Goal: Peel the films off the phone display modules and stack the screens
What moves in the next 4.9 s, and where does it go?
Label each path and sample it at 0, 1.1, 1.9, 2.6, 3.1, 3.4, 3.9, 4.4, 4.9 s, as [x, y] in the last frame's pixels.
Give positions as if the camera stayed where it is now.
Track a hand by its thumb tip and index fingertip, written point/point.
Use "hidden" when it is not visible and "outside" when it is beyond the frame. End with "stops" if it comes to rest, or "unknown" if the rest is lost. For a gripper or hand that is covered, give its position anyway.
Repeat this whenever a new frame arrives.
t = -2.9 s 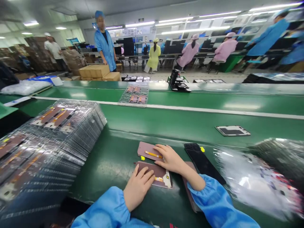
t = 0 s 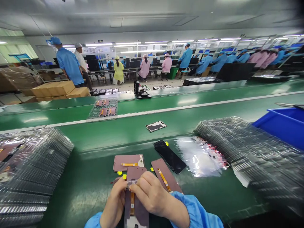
mauve-backed display module with orange cable: [136, 208] [125, 159] [168, 156] [164, 161] [149, 181] [149, 186] [141, 189] stops
black and silver phone frame: [156, 127] [156, 127] [140, 127] [119, 151] [131, 188] [129, 186] [128, 190] stops
clear protective film with red tab: [136, 205] [200, 150] [202, 157] stops
left hand: [132, 180]/[133, 183] [120, 156]/[118, 149] [136, 128]/[133, 124] [103, 150]/[98, 136] [118, 202]/[122, 164] [123, 203]/[125, 164] [132, 207]/[130, 166] [135, 206]/[130, 166] [135, 205]/[129, 167]
right hand: [137, 191]/[132, 191] [212, 144]/[215, 143] [173, 148]/[155, 152] [170, 154]/[159, 147] [149, 200]/[143, 169] [148, 203]/[141, 174] [142, 215]/[135, 180] [141, 214]/[135, 181] [141, 212]/[134, 182]

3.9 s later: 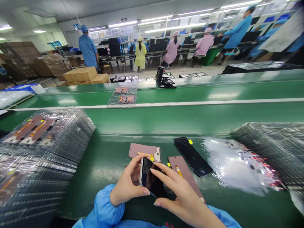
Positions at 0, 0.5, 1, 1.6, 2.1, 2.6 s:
mauve-backed display module with orange cable: [158, 181] [157, 181] [156, 180] [155, 180] [153, 173] [151, 162]
black and silver phone frame: [151, 184] [151, 184] [150, 183] [151, 182] [152, 175] [151, 164]
left hand: [148, 195]/[147, 156] [150, 195]/[147, 155] [150, 194]/[146, 156] [148, 199]/[146, 157] [135, 161]/[142, 152] [132, 151]/[146, 153]
right hand: [155, 203]/[152, 170] [154, 202]/[151, 170] [154, 201]/[150, 171] [152, 202]/[147, 173] [151, 194]/[152, 159] [163, 171]/[160, 181]

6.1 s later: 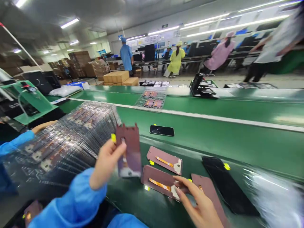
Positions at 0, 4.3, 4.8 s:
mauve-backed display module with orange cable: [128, 151] hidden [162, 163]

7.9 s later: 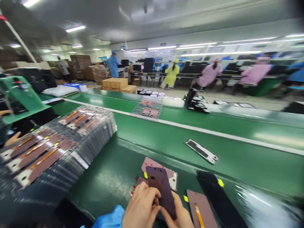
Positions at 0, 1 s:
mauve-backed display module with orange cable: [161, 191] [169, 200]
clear protective film with red tab: [161, 191] [170, 198]
left hand: [154, 209]/[160, 201] [170, 192]/[171, 192]
right hand: [162, 208]/[161, 193] [184, 179]/[177, 176]

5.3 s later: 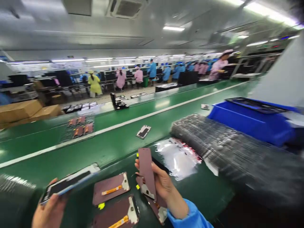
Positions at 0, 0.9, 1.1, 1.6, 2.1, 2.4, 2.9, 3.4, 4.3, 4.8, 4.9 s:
mauve-backed display module with orange cable: [147, 174] [136, 216] [133, 219] [139, 211] [137, 215] [139, 212] [139, 212] [131, 221] [130, 223] [130, 226] [131, 227]
black and silver phone frame: [71, 182] outside outside outside outside outside outside outside outside outside outside
left hand: [63, 187]/[61, 177] outside/[115, 199] outside/[115, 196] outside/[116, 198] outside/[119, 197] outside/[118, 196] outside/[120, 195] outside/[119, 194] outside/[118, 194] outside/[118, 195] outside/[119, 197]
right hand: [150, 164]/[143, 157] outside/[126, 203] outside/[124, 207] outside/[131, 199] outside/[128, 204] outside/[131, 201] outside/[130, 200] outside/[124, 211] outside/[122, 212] outside/[122, 214] outside/[122, 216]

